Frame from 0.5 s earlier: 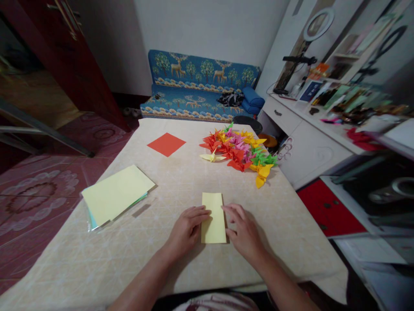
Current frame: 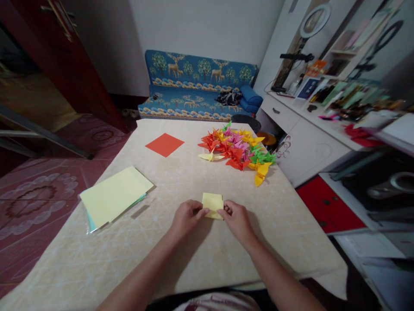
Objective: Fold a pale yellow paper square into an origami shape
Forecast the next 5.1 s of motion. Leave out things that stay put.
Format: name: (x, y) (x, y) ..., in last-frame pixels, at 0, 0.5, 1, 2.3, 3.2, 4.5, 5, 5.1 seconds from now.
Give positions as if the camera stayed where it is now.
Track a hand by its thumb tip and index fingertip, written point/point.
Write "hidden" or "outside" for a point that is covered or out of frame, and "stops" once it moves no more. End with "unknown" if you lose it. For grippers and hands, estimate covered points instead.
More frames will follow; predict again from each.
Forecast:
folded pale yellow paper: (213, 206) (212, 201) (211, 202) (211, 203) (210, 203) (191, 186) stops
left hand: (208, 207)/(205, 213) (207, 201)/(203, 205) (206, 200)/(203, 206) (203, 200)/(201, 205) (202, 200)/(198, 196) (192, 189)/(193, 188) stops
right hand: (221, 211)/(221, 210) (221, 206)/(223, 200) (222, 206)/(218, 201) (221, 205)/(217, 204) (216, 200)/(217, 194) (201, 193)/(204, 189) (201, 191)/(203, 193) (201, 191)/(203, 194)

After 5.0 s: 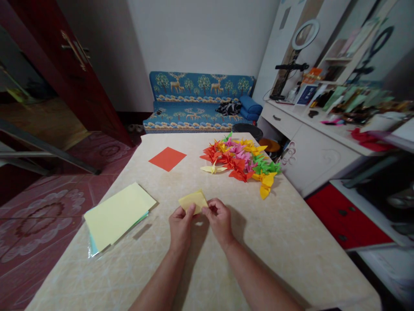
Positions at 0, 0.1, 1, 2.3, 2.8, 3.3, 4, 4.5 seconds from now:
folded pale yellow paper: (193, 203) (194, 203) (194, 204) (208, 216) (207, 209) (204, 227) (213, 227) (207, 224)
left hand: (195, 206)/(196, 205) (195, 206)/(196, 205) (196, 206)/(197, 205) (200, 211)/(198, 225) (201, 211)/(202, 218) (204, 216)/(201, 223) (200, 216)/(197, 228) (198, 212)/(198, 222)
right hand: (204, 207)/(206, 210) (204, 208)/(207, 210) (205, 207)/(210, 204) (215, 201)/(213, 206) (214, 203)/(214, 209) (208, 214)/(212, 220) (216, 211)/(221, 218) (213, 210)/(216, 217)

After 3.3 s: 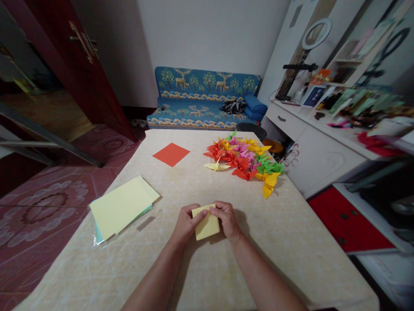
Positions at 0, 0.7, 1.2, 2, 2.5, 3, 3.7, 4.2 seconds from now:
folded pale yellow paper: (206, 222) (216, 222) (210, 219) (198, 203) (215, 205) (210, 221) (214, 214) (213, 229)
left hand: (207, 211)/(204, 218) (204, 211)/(200, 223) (202, 207)/(201, 217) (187, 199)/(189, 204) (210, 214)/(207, 225) (207, 209)/(206, 213) (202, 206)/(203, 209) (208, 214)/(207, 220)
right hand: (211, 209)/(215, 216) (219, 207)/(224, 214) (216, 206)/(218, 213) (219, 203)/(216, 209) (221, 198)/(220, 201) (211, 210)/(216, 215) (217, 204)/(220, 209) (211, 213)/(211, 215)

